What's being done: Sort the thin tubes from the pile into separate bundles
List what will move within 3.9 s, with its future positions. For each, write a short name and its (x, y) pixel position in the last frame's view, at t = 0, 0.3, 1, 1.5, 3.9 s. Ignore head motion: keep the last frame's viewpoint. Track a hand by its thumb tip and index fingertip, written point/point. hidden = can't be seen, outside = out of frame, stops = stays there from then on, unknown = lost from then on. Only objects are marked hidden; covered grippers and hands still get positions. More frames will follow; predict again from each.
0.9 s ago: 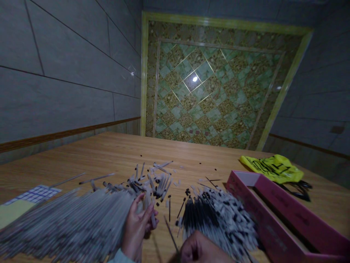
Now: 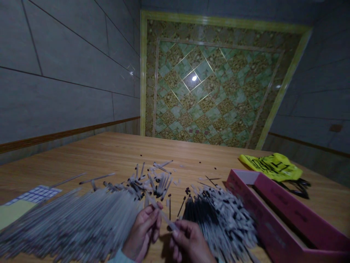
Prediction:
translucent pen tube: (163, 215) (160, 207) (158, 213) (157, 215) hidden
left hand: (159, 209)/(162, 207) (167, 215)/(169, 209) (165, 211)/(162, 214) (159, 209)/(158, 209) (180, 237)/(181, 238)
right hand: (173, 231)/(169, 238) (172, 235)/(167, 248) (166, 233)/(167, 244) (168, 236)/(168, 255) (162, 198)/(164, 201)

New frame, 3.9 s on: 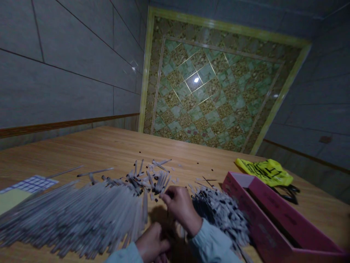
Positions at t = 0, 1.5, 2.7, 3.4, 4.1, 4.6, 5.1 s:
translucent pen tube: hidden hidden (160, 208) (162, 209) (183, 210) (177, 218) (181, 209)
left hand: (178, 234)/(178, 235) (176, 241)/(169, 237) (155, 200)/(160, 205) (165, 211)/(163, 212) (159, 204)/(151, 216) (167, 212)/(166, 211) (144, 247)/(154, 244)
right hand: (163, 195)/(164, 198) (163, 179)/(165, 176) (170, 217)/(167, 223) (167, 232)/(164, 246) (166, 221)/(165, 232) (181, 203)/(181, 206) (162, 209)/(162, 207)

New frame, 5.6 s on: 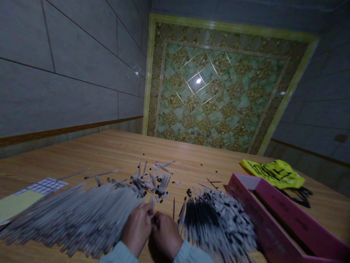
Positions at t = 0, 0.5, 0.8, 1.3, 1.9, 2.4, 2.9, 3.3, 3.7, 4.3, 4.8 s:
translucent pen tube: (182, 216) (182, 212) (182, 214) (177, 211) (166, 216) (164, 215) (156, 209) (163, 215) (147, 205) (153, 208) hidden
left hand: (148, 215)/(157, 215) (161, 221)/(165, 206) (162, 222)/(170, 210) (170, 217)/(174, 211) (166, 211)/(167, 202) (164, 209)/(163, 205) (155, 203)/(154, 204) (163, 209)/(163, 206) (149, 200)/(147, 196) (154, 202)/(151, 196) (139, 211)/(141, 205)
right hand: (157, 225)/(152, 222) (185, 217)/(183, 219) (178, 224)/(183, 228) (178, 224)/(177, 232) (172, 230)/(172, 248) (169, 235)/(168, 248) (175, 230)/(182, 231) (175, 231)/(173, 236) (174, 247)/(176, 253) (213, 215)/(214, 222) (207, 214)/(207, 220)

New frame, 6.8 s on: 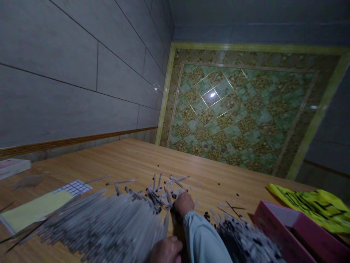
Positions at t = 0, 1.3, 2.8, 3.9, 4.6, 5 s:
translucent pen tube: hidden hidden (184, 243) (185, 251) (183, 244) (182, 240)
left hand: (174, 260)/(181, 259) (181, 253)/(197, 248) (188, 242)/(188, 242) (191, 249)/(190, 248) (187, 244)/(186, 239) (192, 248)/(192, 242)

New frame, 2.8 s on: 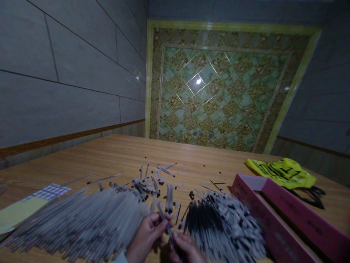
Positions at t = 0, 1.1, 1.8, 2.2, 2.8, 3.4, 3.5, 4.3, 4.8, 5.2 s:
translucent pen tube: (165, 221) (165, 227) (164, 223) (163, 219) (159, 216) (159, 216) (159, 216) (159, 216) (159, 218) (152, 215)
left hand: (168, 219)/(170, 219) (169, 225)/(171, 224) (165, 221)/(167, 217) (171, 224)/(172, 219) (165, 215)/(165, 220) (165, 215)/(166, 221) (165, 215)/(165, 221) (164, 215)/(164, 222) (164, 214)/(161, 225) (157, 208)/(158, 211)
right hand: (174, 231)/(168, 249) (188, 219)/(183, 232) (188, 218)/(186, 230) (183, 223)/(182, 239) (177, 229)/(174, 250) (173, 236)/(175, 237) (176, 231)/(173, 242) (175, 234)/(173, 238) (173, 236)/(175, 243) outside

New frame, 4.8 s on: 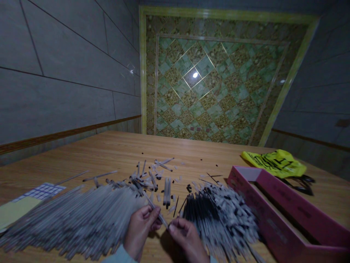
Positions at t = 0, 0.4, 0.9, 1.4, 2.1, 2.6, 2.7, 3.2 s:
translucent pen tube: (156, 211) (150, 209) (152, 211) (152, 211) hidden hidden hidden hidden
left hand: (161, 208)/(159, 218) (154, 202)/(156, 205) (155, 201)/(158, 203) (156, 203)/(159, 202) (117, 198)/(116, 195) (151, 203)/(152, 200) (150, 203)/(152, 201) (158, 210)/(163, 215)
right hand: (171, 228)/(172, 234) (183, 262)/outside (215, 212)/(216, 220) (182, 227)/(179, 228) (182, 228)/(179, 230) (225, 179)/(226, 185) (226, 178)/(227, 185) (172, 194)/(169, 191)

